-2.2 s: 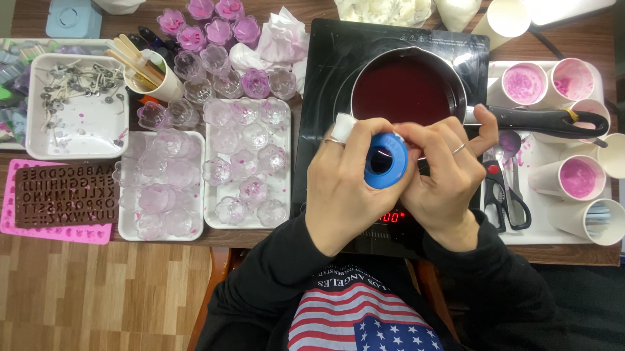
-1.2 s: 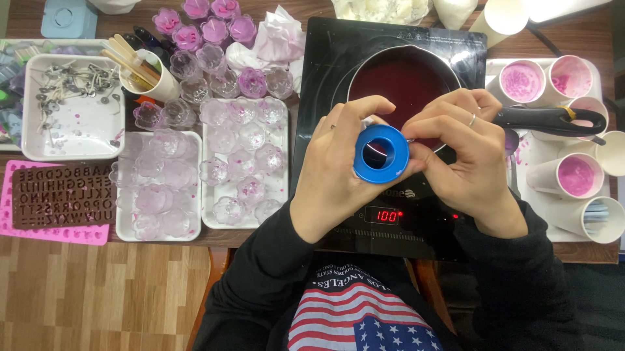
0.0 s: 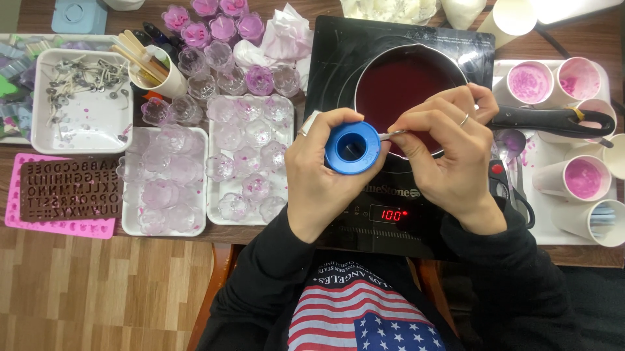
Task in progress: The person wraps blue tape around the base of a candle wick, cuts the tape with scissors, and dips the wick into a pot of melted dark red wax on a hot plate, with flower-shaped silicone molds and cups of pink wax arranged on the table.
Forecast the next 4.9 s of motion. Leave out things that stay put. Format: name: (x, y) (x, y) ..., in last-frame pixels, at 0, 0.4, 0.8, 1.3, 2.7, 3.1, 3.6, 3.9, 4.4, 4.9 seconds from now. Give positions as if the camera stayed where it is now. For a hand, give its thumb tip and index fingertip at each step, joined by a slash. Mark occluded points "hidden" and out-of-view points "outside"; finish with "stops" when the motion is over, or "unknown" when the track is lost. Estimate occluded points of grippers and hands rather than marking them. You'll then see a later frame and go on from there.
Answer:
blue tape spool: (353, 148) (335, 139) (357, 156) (355, 151) (339, 167) (364, 191) (331, 163) (293, 146) (302, 178) (305, 194)
strip of white tape: (393, 135) (385, 133) (396, 130) (397, 130) (398, 137) (407, 139) (387, 140) (368, 150) (374, 162) (377, 175)
left hand: (388, 145)/(358, 118) (376, 136)/(332, 112) (378, 179)/(370, 121) (372, 176)/(340, 116) (380, 177)/(350, 144) (381, 208)/(378, 164) (357, 178)/(331, 140) (320, 157)/(290, 128) (342, 183)/(315, 162) (337, 197)/(321, 183)
right hand: (390, 132)/(398, 135) (388, 129)/(395, 134) (398, 126)/(408, 132) (398, 125)/(412, 132) (417, 121)/(422, 130) (416, 117)/(416, 119) (407, 128)/(408, 135) (404, 143)/(403, 145) (409, 151)/(408, 150) (405, 174)/(405, 163)

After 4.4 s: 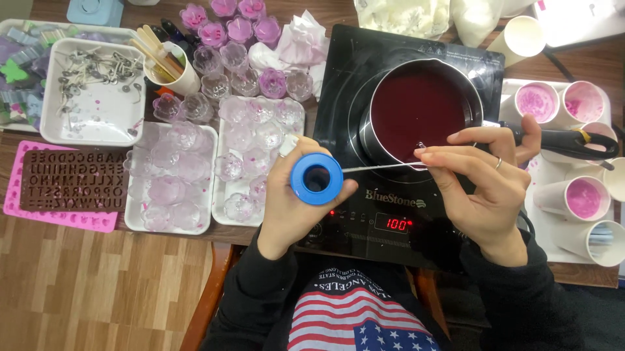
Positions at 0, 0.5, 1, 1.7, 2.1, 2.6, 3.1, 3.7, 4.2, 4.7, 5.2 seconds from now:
blue tape spool: (316, 178) (318, 194) (328, 212) (324, 219) (327, 215) (333, 218) (346, 217) (335, 200) (334, 199) (329, 199) (348, 207)
strip of white tape: (389, 166) (390, 179) (392, 179) (357, 204) (358, 198) hidden hidden (369, 185) (377, 187) (371, 184) (383, 188)
left hand: (355, 185)/(330, 163) (350, 199)/(335, 184) (355, 211)/(342, 194) (354, 211)/(336, 187) (364, 207)/(339, 181) (368, 211)/(339, 189) (368, 210)/(362, 210) (373, 193)/(340, 168) (366, 196)/(333, 160) (356, 204)/(331, 170) (368, 211)/(348, 176)
right hand: (424, 157)/(423, 156) (417, 180)/(418, 169) (398, 187)/(408, 164) (360, 205)/(358, 205) (359, 200)/(365, 200) (364, 198)/(368, 198) (377, 195)/(379, 197) (373, 186)/(378, 188) (378, 189)/(388, 148) (372, 187)/(373, 176) (387, 195)/(388, 184)

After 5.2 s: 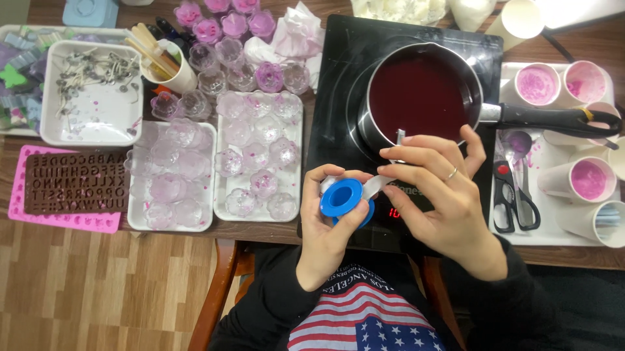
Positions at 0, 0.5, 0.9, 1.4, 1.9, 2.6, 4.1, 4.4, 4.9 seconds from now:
blue tape spool: (345, 201) (364, 212) (378, 216) (382, 219) (395, 220) (409, 220) (375, 247) (349, 247) (335, 242)
black-handled scissors with red pivot: (505, 179) (505, 179) (505, 179) (505, 179) (512, 167) (534, 164) (473, 262) (431, 267) (411, 263)
strip of white tape: (379, 180) (395, 171) (410, 169) (415, 165) (423, 163) (439, 156) (413, 175) (406, 177) (388, 174)
left hand: (365, 204)/(344, 170) (379, 216)/(359, 178) (392, 221)/(369, 181) (396, 224)/(372, 183) (409, 224)/(384, 183) (424, 223)/(389, 183) (388, 251)/(358, 212) (362, 250)/(335, 212) (348, 246)/(326, 207)
right hand: (383, 187)/(383, 176) (484, 212)/(495, 202) (528, 213)/(537, 209) (497, 204)/(516, 195) (503, 197)/(526, 185) (516, 204)/(531, 184) (494, 311)/(437, 267) (461, 302)/(425, 288) (428, 300)/(426, 284)

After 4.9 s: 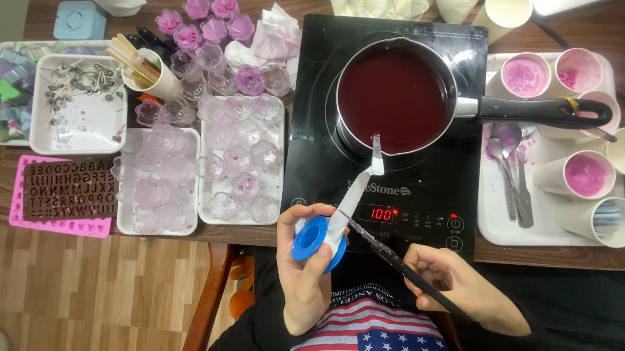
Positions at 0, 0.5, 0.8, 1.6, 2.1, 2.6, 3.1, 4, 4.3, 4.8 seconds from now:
blue tape spool: (317, 242) (313, 234) (316, 231) (313, 230) (353, 232) (477, 257) (492, 224) (499, 216) (526, 237) (548, 246)
black-handled scissors with red pivot: (397, 263) (394, 258) (396, 256) (483, 252) (502, 191) (492, 188) (489, 180) (508, 177) stops
strip of white tape: (368, 174) (364, 170) (363, 167) (379, 148) stops
left hand: (330, 246)/(310, 208) (321, 235)/(304, 200) (329, 236)/(320, 204) (327, 231)/(319, 195) (377, 244)/(353, 188) (507, 278)/(501, 213) (523, 235)/(506, 186) (516, 234)/(500, 168) (533, 256)/(544, 188) (551, 256)/(613, 210)
right hand: (414, 301)/(418, 285) (404, 295)/(418, 277) (407, 293)/(424, 279) (508, 310)/(499, 272) (494, 220)/(514, 225) (493, 218)/(510, 220) (488, 223)/(505, 212) (538, 235)/(532, 208) (512, 258)/(538, 209) (556, 244)/(566, 228)

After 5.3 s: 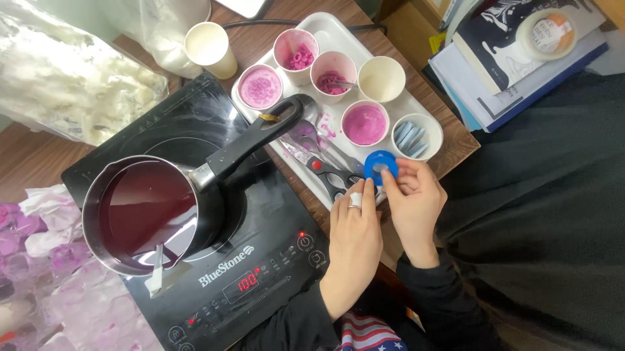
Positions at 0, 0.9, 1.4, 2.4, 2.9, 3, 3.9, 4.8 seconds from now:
blue tape spool: (381, 168) (364, 176) stops
strip of white tape: (156, 276) (156, 276) (159, 287) (119, 286) (130, 285) (132, 283) (144, 275) (141, 276)
left hand: (376, 215)/(367, 180) (212, 325)/(190, 333) (148, 340)/(128, 347) (102, 305)/(78, 307) (110, 284)/(99, 279) (116, 278)/(105, 273) (137, 261)/(138, 252) (145, 276)/(107, 268)
right hand: (384, 172)/(394, 160) (209, 288)/(190, 282) (172, 290)/(152, 290) (139, 274)/(127, 272) (152, 291)/(142, 286) (152, 294)/(141, 288) (151, 299)/(135, 291) (148, 278)/(142, 274)

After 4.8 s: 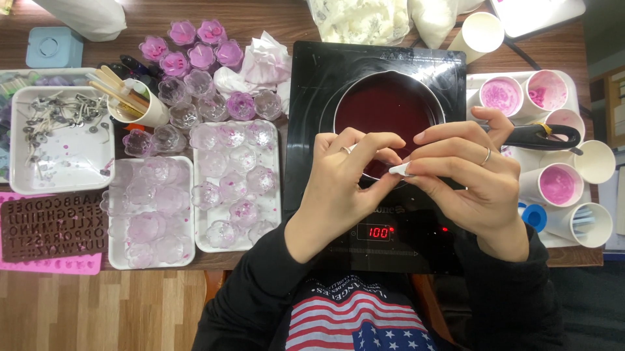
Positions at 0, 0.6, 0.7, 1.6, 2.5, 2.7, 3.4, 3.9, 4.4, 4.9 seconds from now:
strip of white tape: (400, 170) (403, 167) (401, 168) (408, 162) (415, 159) (411, 161) (408, 158) (403, 170) (400, 178) (407, 184)
left hand: (402, 172)/(400, 144) (398, 173)/(397, 147) (399, 171)/(398, 145) (400, 164)/(399, 151) (403, 161)/(406, 147) (399, 163)/(405, 149) (401, 172)/(410, 148) (394, 175)/(407, 160) (396, 179)/(402, 170) (407, 181)/(406, 175)
right hand: (402, 175)/(411, 170) (421, 161)/(414, 172) (424, 160)/(413, 170) (424, 159)/(456, 150) (405, 171)/(427, 173) (404, 175)/(421, 177) (416, 172)/(426, 172) (409, 167)/(428, 163) (407, 189)/(417, 182) (406, 205)/(405, 192)

